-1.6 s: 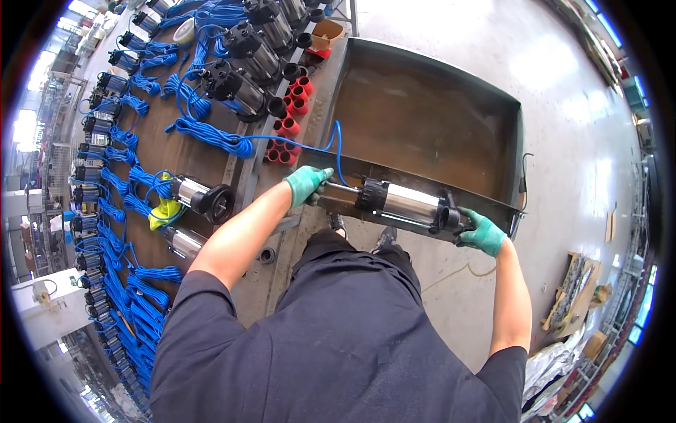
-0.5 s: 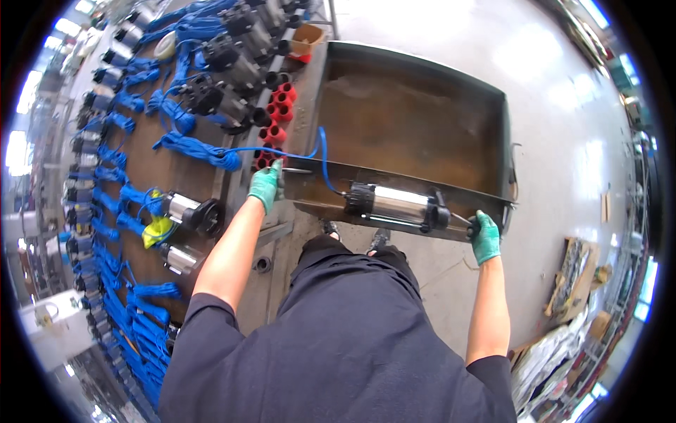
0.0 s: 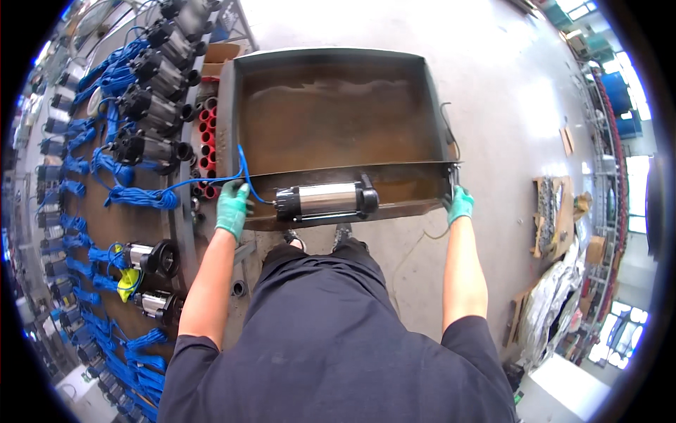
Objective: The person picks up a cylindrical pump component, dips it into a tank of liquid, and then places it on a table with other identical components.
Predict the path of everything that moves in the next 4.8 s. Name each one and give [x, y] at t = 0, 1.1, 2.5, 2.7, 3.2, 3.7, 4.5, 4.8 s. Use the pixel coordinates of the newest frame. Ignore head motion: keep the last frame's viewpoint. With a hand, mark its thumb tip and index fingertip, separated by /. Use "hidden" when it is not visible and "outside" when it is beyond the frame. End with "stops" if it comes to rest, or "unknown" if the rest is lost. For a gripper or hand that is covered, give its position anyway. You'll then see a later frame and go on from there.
steel and black pump with blue cable: [325, 200] [361, 195] [366, 191] [348, 192] [315, 192] [241, 205] [145, 215] [146, 207]
metal socket wrench: [243, 197] [228, 188] stops
left hand: [247, 184]/[245, 180] [288, 163]/[320, 166] [279, 173]/[304, 179] [239, 178]/[253, 180] [168, 189]/[167, 205] [123, 212]/[128, 215] [121, 217]/[117, 215] [153, 209]/[150, 201]
right hand: [457, 184]/[454, 186] [382, 195]/[384, 179] [379, 195]/[383, 179] [393, 189]/[389, 177] [366, 193]/[350, 170] [303, 205]/[296, 196] [145, 210]/[160, 200] [232, 206]/[239, 213]

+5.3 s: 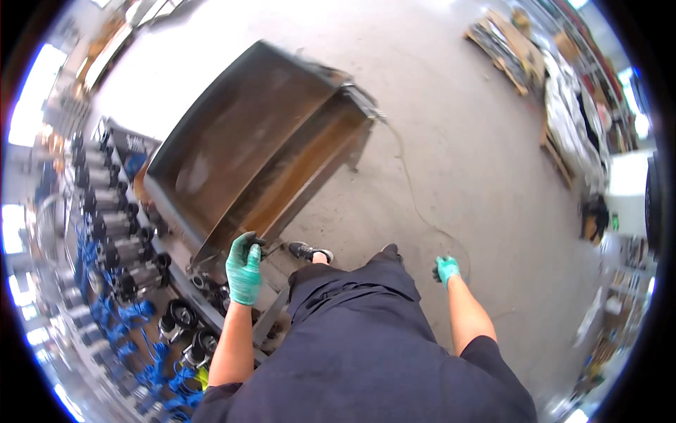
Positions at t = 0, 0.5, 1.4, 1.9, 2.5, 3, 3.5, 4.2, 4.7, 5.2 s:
left hand: [258, 246]/[254, 233] [359, 212]/[360, 202] outside outside outside [163, 36]/[163, 45] [137, 72]/[143, 73] [115, 97]/[119, 92] [96, 127]/[99, 122] [94, 138]/[97, 133]
right hand: [437, 256]/[436, 260] [459, 281]/[456, 282] [505, 134]/[505, 140] [416, 27]/[418, 31] outside [237, 2]/[240, 3] [156, 24]/[157, 25] [98, 90]/[100, 89] [77, 123]/[79, 121] [68, 141]/[69, 141]

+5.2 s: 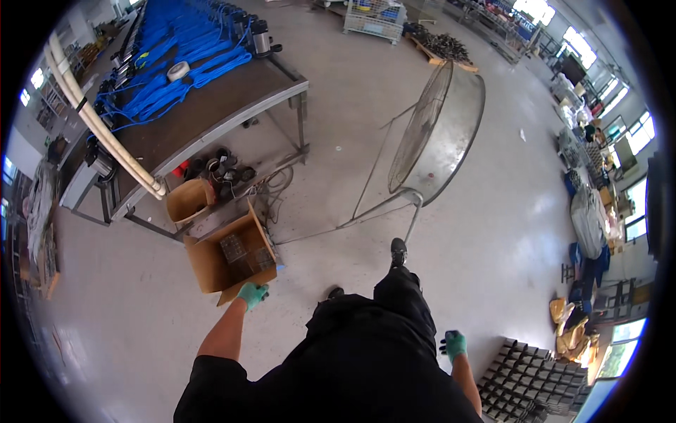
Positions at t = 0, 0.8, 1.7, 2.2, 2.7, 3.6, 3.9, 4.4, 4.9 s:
left hand: [268, 285]/[267, 295] [307, 310]/[312, 317] [296, 411]/[303, 410] [234, 417]/[242, 415] [159, 376]/[164, 377] [81, 320]/[83, 323] [60, 272]/[61, 273] [56, 230]/[57, 233] [65, 189]/[65, 193]
right hand: [447, 333]/[444, 333] [459, 310]/[457, 313] [334, 278]/[336, 278] [194, 284]/[198, 281] [161, 266]/[164, 267] [74, 227]/[75, 228] [92, 238]/[94, 240] [78, 209]/[79, 211] [79, 191]/[80, 194]

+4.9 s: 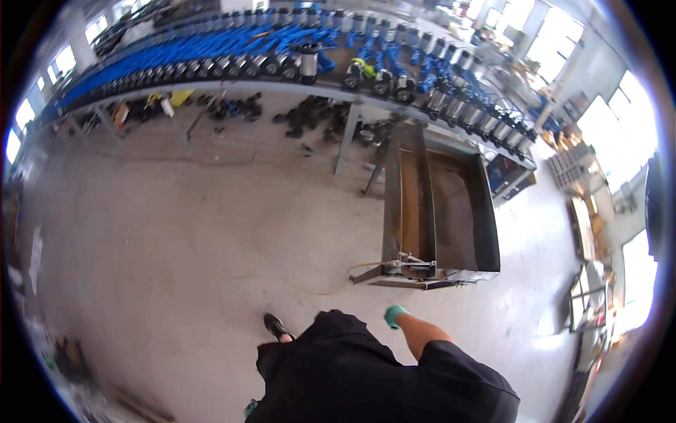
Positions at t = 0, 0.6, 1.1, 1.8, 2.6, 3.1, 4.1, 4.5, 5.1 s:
steel and black pump with blue cable: [437, 99] [437, 99] [437, 99] [437, 102] [433, 103] [400, 189] [400, 178] stops
thin metal tube fitting with valve: hidden hidden hidden hidden hidden hidden [399, 292] [407, 205] [407, 199]
left hand: [257, 397]/[264, 400] [176, 250]/[182, 258] [258, 137]/[259, 147] [444, 81]/[444, 86] [452, 75]/[438, 82] [407, 147]/[400, 152] [397, 153]/[404, 146] stops
right hand: [381, 316]/[382, 317] [344, 326]/[341, 333] [326, 293]/[321, 296] [292, 265]/[291, 266] [412, 156]/[418, 172] [421, 188]/[428, 192] [390, 282]/[387, 292] [408, 212]/[408, 213] [409, 201]/[408, 203]

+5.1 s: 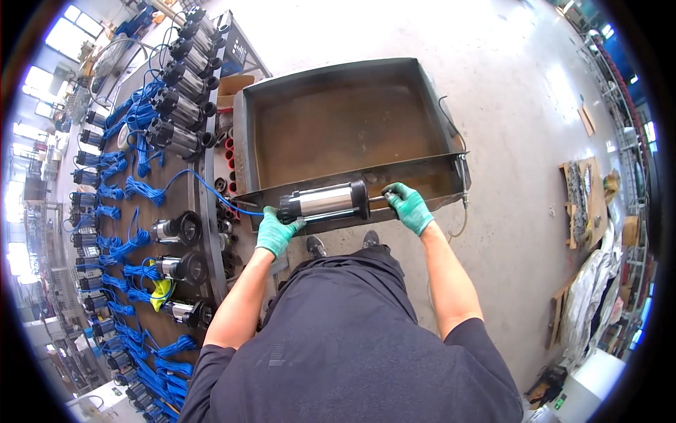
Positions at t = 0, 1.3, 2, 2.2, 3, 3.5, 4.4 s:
left hand: [302, 220]/[282, 210] [304, 221]/[282, 208] [313, 219]/[286, 210] [316, 218]/[288, 210] [308, 222]/[285, 212] [303, 220]/[279, 208] [303, 218]/[279, 210]
right hand: [387, 195]/[385, 194] [388, 188]/[387, 201] [395, 193]/[392, 186] [394, 186]/[394, 196] [385, 197]/[385, 192] [386, 190]/[389, 190] [432, 178]/[441, 173]

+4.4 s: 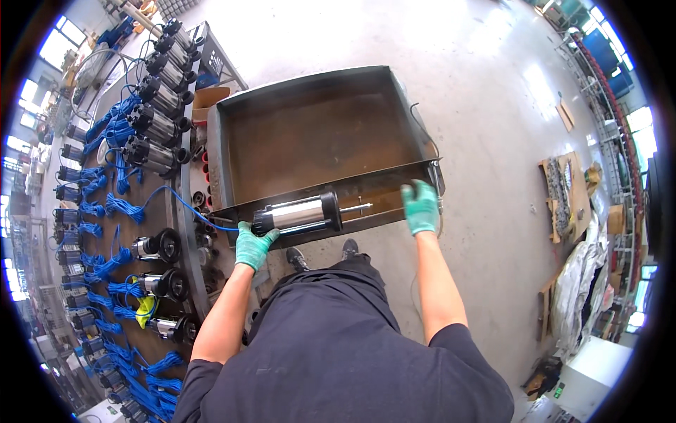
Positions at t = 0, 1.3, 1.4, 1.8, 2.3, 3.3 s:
air nozzle with hose: [436, 182] [381, 221] [381, 222] [383, 222] [440, 181] [413, 188]
left hand: [278, 232]/[255, 225] [279, 233]/[254, 225] [279, 233]/[254, 225] [280, 232]/[256, 224] [276, 234]/[254, 226] [219, 203]/[224, 211]
right hand: [405, 186]/[415, 181] [378, 197]/[374, 201] [378, 199]/[374, 200] [379, 197]/[374, 202] [437, 175]/[442, 170] [329, 182]/[332, 180]

